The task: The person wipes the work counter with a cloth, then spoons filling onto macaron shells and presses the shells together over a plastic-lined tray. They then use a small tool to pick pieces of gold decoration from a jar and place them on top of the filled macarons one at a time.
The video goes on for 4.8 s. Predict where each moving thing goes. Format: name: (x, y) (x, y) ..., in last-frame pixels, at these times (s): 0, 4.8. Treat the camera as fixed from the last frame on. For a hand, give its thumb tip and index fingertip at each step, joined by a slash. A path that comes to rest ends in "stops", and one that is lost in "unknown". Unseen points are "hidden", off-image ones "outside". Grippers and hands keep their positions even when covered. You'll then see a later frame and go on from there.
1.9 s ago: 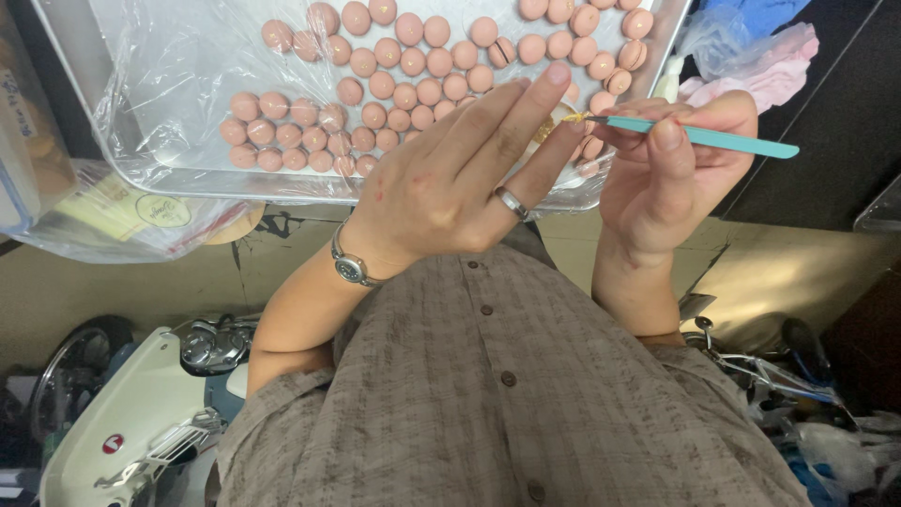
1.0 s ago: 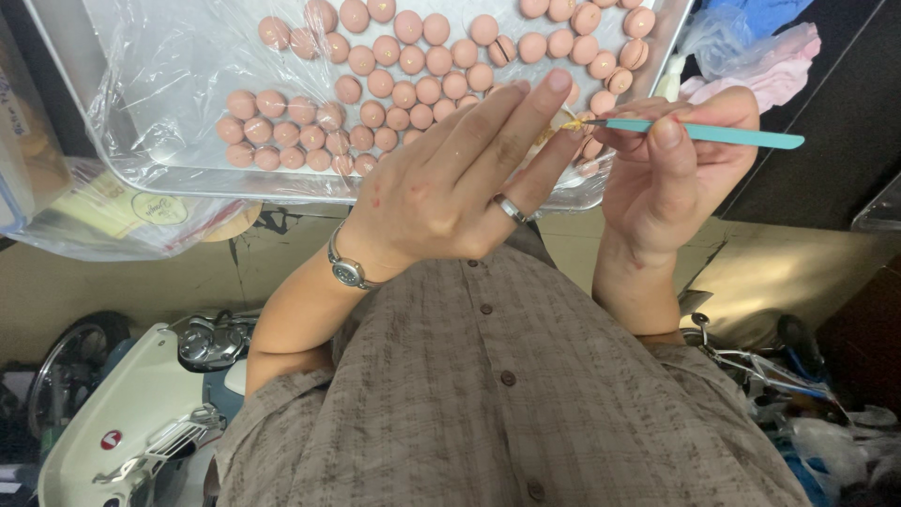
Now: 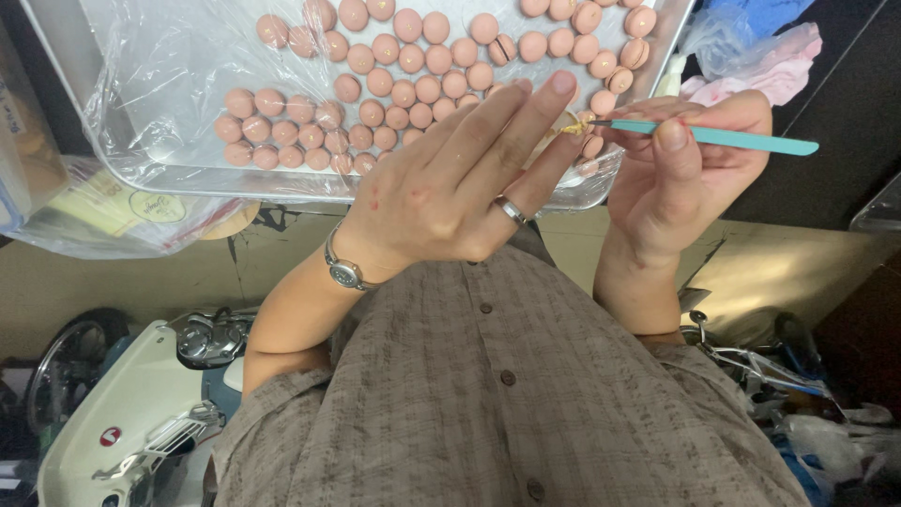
small white jar of gold leaf: (555, 132) outside
left hand: (538, 146)/(558, 117) (592, 25)/outside

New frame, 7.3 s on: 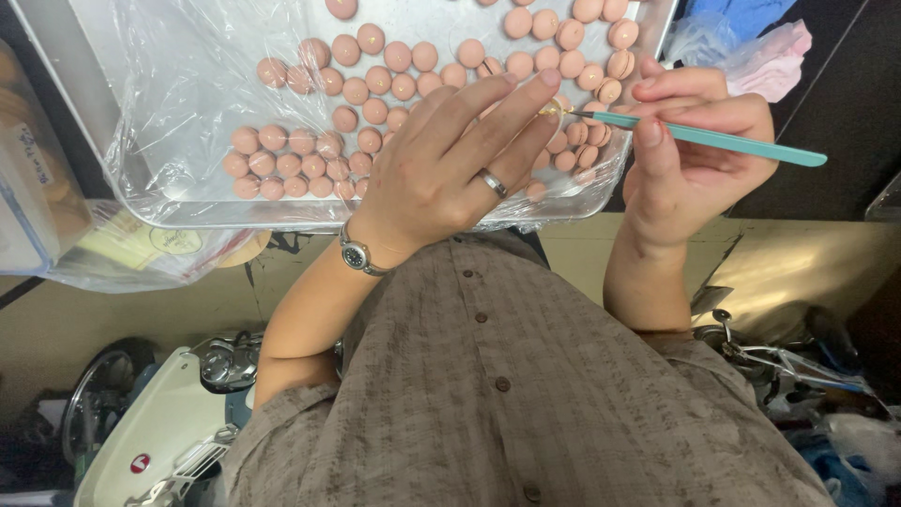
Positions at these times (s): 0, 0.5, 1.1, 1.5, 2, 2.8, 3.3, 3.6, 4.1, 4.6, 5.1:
teal tweezers: (698, 135) hidden hidden hidden hidden hidden (644, 66) (635, 143) (621, 153) (622, 166) (594, 180)
small white jar of gold leaf: (542, 115) (449, 57) (466, 82) (461, 75) (466, 66) (460, 64) (478, 70) (492, 110) (498, 126) stops
left hand: (522, 146)/(548, 108) (459, 92)/(457, 61) (471, 98)/(464, 75) (466, 92)/(457, 74) (467, 82)/(463, 55) (462, 82)/(459, 53) (490, 101)/(476, 52) (503, 137)/(496, 68) (500, 155)/(493, 110) stops
right hand: (644, 116)/(683, 113) outside outside/(524, 9) outside/(509, 1) outside outside (597, 58)/(622, 50) (579, 113)/(611, 110) (564, 120)/(591, 119) (561, 123)/(590, 127) (542, 136)/(574, 146)

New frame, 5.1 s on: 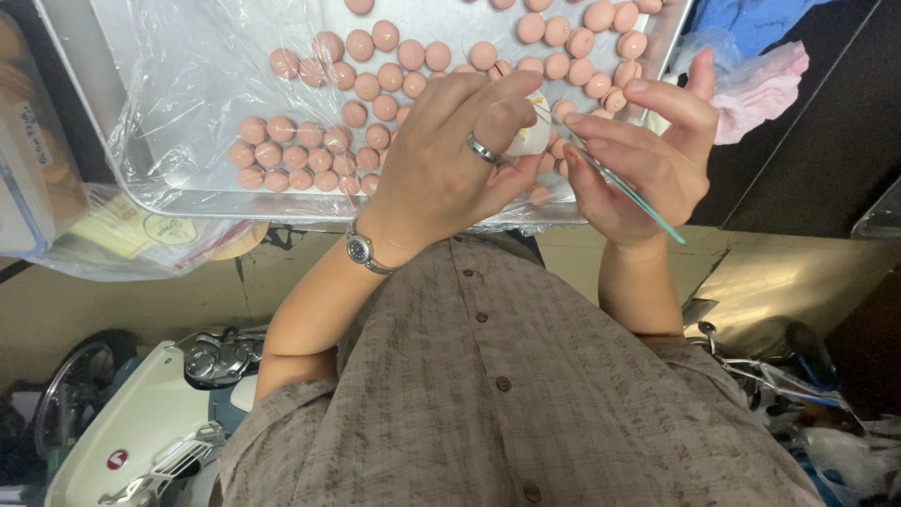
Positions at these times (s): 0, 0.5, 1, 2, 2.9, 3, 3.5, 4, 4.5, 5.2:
teal tweezers: (614, 179) (627, 186) (611, 183) (655, 117) (644, 51) (634, 48) (594, 35) (591, 35) (612, 30) (643, 44)
small white jar of gold leaf: (527, 125) (528, 125) (526, 134) (544, 137) (473, 86) (467, 83) (523, 109) (529, 103) (530, 100) (527, 95)
left hand: (525, 151)/(525, 110) (525, 152)/(525, 111) (523, 161)/(520, 126) (533, 167)/(553, 125) (482, 116)/(488, 78) (476, 114)/(480, 75) (520, 134)/(525, 101) (528, 123)/(532, 92) (529, 115)/(543, 79) (525, 116)/(525, 86)
right hand: (564, 135)/(596, 145) (574, 146)/(601, 150) (566, 143)/(595, 154) (645, 114)/(651, 111) (615, 37)/(632, 39) (602, 33)/(616, 36) (566, 26)/(579, 32) (562, 25)/(576, 30) (582, 21)/(597, 23) (615, 31)/(630, 33)

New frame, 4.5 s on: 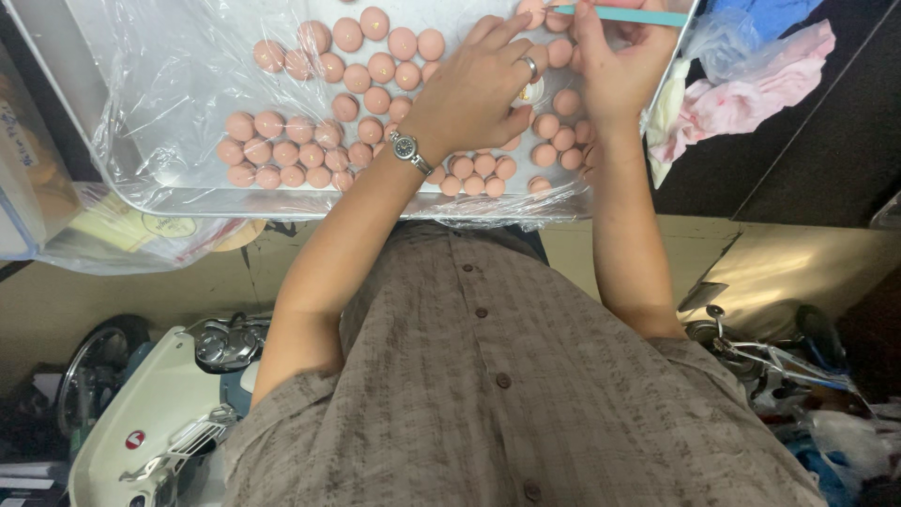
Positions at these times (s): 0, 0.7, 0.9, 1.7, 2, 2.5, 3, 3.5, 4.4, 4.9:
teal tweezers: (615, 13) (649, 28) (681, 68) (710, 167) (708, 163) (712, 154) (723, 105) (677, 52) outside outside
small white jar of gold leaf: (527, 90) (523, 86) (512, 76) (542, 147) (543, 147) (545, 145) (516, 116) (510, 97) (518, 69) (519, 82)
left hand: (526, 106)/(540, 67) (522, 108)/(520, 75) (521, 106)/(513, 60) (542, 180)/(559, 128) (548, 179)/(567, 129) (548, 178)/(566, 128) (519, 145)/(525, 89) (511, 119)/(519, 70) (518, 95)/(524, 50) (524, 110)/(526, 68)
right hand: (583, 3)/(599, 4) (618, 13)/(635, 16) (640, 52)/(663, 51) (662, 159)/(704, 138) (663, 148)/(702, 135) (667, 139)/(704, 128) (678, 90)/(703, 84) outside outside outside

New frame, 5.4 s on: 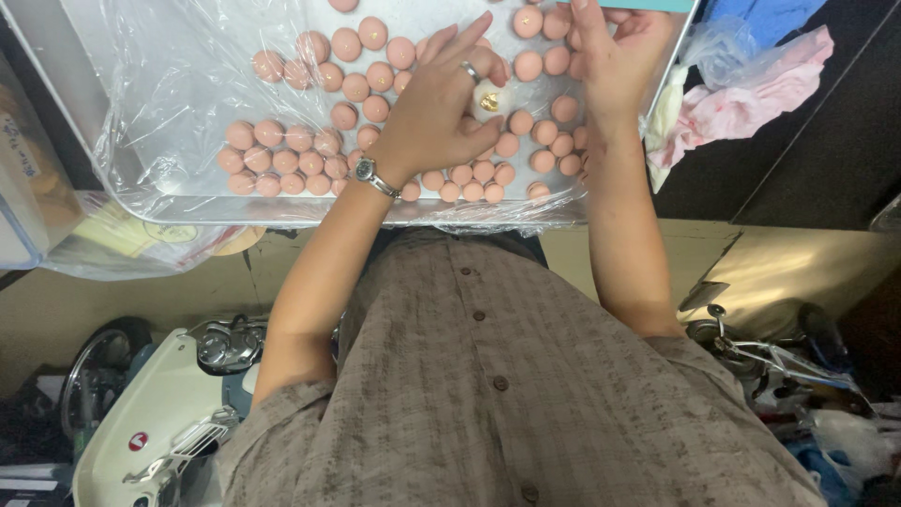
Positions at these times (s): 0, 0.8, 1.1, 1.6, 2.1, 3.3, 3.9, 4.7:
teal tweezers: (631, 3) (633, 65) (602, 70) (605, 67) (604, 67) outside outside outside
small white jar of gold leaf: (490, 100) (452, 119) (474, 128) (483, 133) (483, 133) (507, 103) (513, 96) (499, 106)
left hand: (498, 121)/(493, 84) (449, 133)/(437, 88) (478, 149)/(463, 107) (485, 153)/(474, 112) (482, 154)/(473, 115) (514, 123)/(516, 80) (511, 113)/(511, 82) (510, 125)/(500, 92)
right hand: outside/(576, 4) (597, 54)/(616, 49) (564, 65)/(581, 62) (571, 55)/(584, 55) (570, 58)/(583, 55) outside outside outside

